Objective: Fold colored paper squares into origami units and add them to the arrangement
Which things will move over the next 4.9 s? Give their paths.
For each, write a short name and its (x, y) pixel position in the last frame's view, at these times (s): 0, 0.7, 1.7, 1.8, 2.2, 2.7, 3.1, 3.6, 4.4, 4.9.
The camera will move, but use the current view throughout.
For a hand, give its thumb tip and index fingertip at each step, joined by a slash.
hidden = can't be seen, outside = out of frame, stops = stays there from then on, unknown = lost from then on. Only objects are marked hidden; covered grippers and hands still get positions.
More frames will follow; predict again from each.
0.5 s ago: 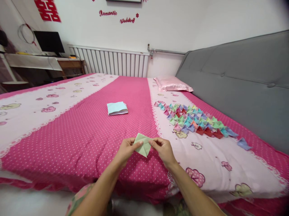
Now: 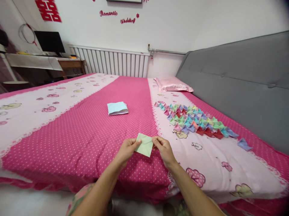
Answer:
light green origami paper: (144, 145) (144, 145) (145, 137) (144, 135) (147, 140) (148, 138) (148, 139) (148, 141) (146, 144) (146, 145)
left hand: (144, 140)/(145, 146) (141, 137)/(142, 138) (143, 141)/(144, 139) (141, 140)/(141, 137) (139, 142)/(142, 137) (142, 144)/(143, 135) (142, 144)/(143, 135) (142, 145)/(144, 137) (144, 140)/(143, 136) (145, 141)/(144, 143)
right hand: (153, 138)/(150, 142) (150, 143)/(151, 142) (147, 144)/(147, 138) (150, 142)/(150, 133) (152, 144)/(150, 132) (159, 143)/(155, 134) (155, 142)/(153, 135) (151, 141)/(149, 139) (150, 143)/(148, 140) (151, 140)/(148, 137)

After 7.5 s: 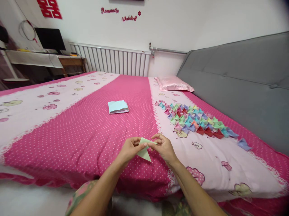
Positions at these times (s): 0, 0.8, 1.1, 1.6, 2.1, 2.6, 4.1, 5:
light green origami paper: (144, 149) (150, 154) (148, 140) (148, 138) (148, 144) (148, 149) (145, 137) (143, 141)
left hand: (148, 144)/(148, 143) (148, 146)/(146, 153) (144, 141)/(143, 142) (145, 141)/(144, 140) (148, 143)/(148, 142) (147, 144)/(148, 140) (147, 143)/(146, 143) (146, 142)/(145, 144)
right hand: (149, 144)/(152, 139) (153, 137)/(153, 136) (154, 138)/(152, 135) (154, 137)/(151, 138) (154, 138)/(153, 142) (151, 141)/(154, 139) (154, 138)/(152, 139) (150, 142)/(148, 139)

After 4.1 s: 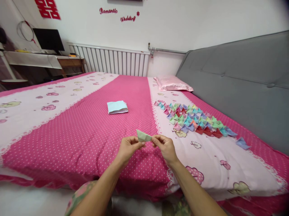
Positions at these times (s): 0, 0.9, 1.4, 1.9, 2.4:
light green origami paper: (144, 137) (142, 141) (143, 143) (144, 143) (142, 137)
right hand: (153, 138)/(151, 139) (149, 142)/(147, 139) (150, 141)/(148, 144) (148, 142)/(147, 144) (149, 140)/(148, 141)

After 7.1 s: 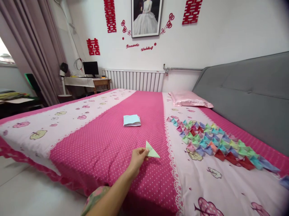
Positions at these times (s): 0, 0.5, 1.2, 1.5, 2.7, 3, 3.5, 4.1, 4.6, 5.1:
light green origami paper: (151, 151) (147, 152) (148, 155) (149, 154) (158, 160) (163, 160) (154, 160) (151, 156) (152, 161) (155, 159)
left hand: (150, 149)/(150, 153) (146, 149)/(146, 153) (145, 151)/(147, 154) (148, 151)/(149, 154) (155, 156)/(154, 157) (160, 161)/(160, 158) (153, 157)/(156, 153) (153, 158)/(152, 148) (153, 163)/(154, 151) (156, 159)/(159, 162)

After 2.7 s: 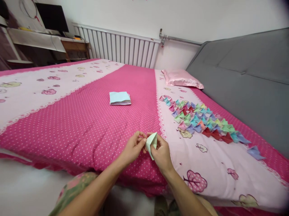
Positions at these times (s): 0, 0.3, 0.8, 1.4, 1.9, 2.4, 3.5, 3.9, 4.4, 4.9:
light green origami paper: (152, 143) (157, 142) (147, 142) (143, 139) (145, 144) (148, 141) (146, 140) (145, 143) (146, 145) (145, 146)
left hand: (148, 138)/(147, 139) (155, 144)/(154, 140) (146, 140)/(149, 134) (146, 141)/(145, 129) (146, 146)/(146, 133) (151, 143)/(152, 144) (143, 138)/(142, 138) (142, 139)/(142, 141) (143, 140)/(144, 134) (146, 143)/(146, 143)
right hand: (148, 140)/(147, 135) (154, 142)/(151, 137) (153, 142)/(147, 133) (147, 140)/(143, 135) (147, 140)/(147, 137) (153, 137)/(152, 134) (150, 137)/(152, 133) (151, 140)/(149, 138) (152, 140)/(150, 142) (148, 142)/(146, 140)

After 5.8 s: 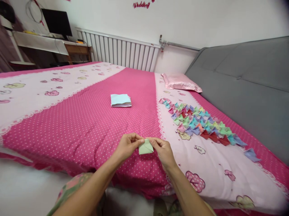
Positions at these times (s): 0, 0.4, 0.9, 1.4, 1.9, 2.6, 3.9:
light green origami paper: (146, 147) (144, 140) (146, 142) (149, 145) (149, 147) (143, 137) (143, 145)
left hand: (146, 140)/(144, 142) (143, 136)/(142, 137) (145, 143)/(149, 142) (147, 143)/(145, 152) (151, 152)/(149, 155) (147, 143)/(146, 140) (143, 140)/(144, 145)
right hand: (150, 140)/(146, 138) (150, 141)/(148, 138) (150, 143)/(148, 142) (154, 139)/(152, 138) (153, 139)/(152, 140) (150, 141)/(146, 135) (148, 149)/(142, 144)

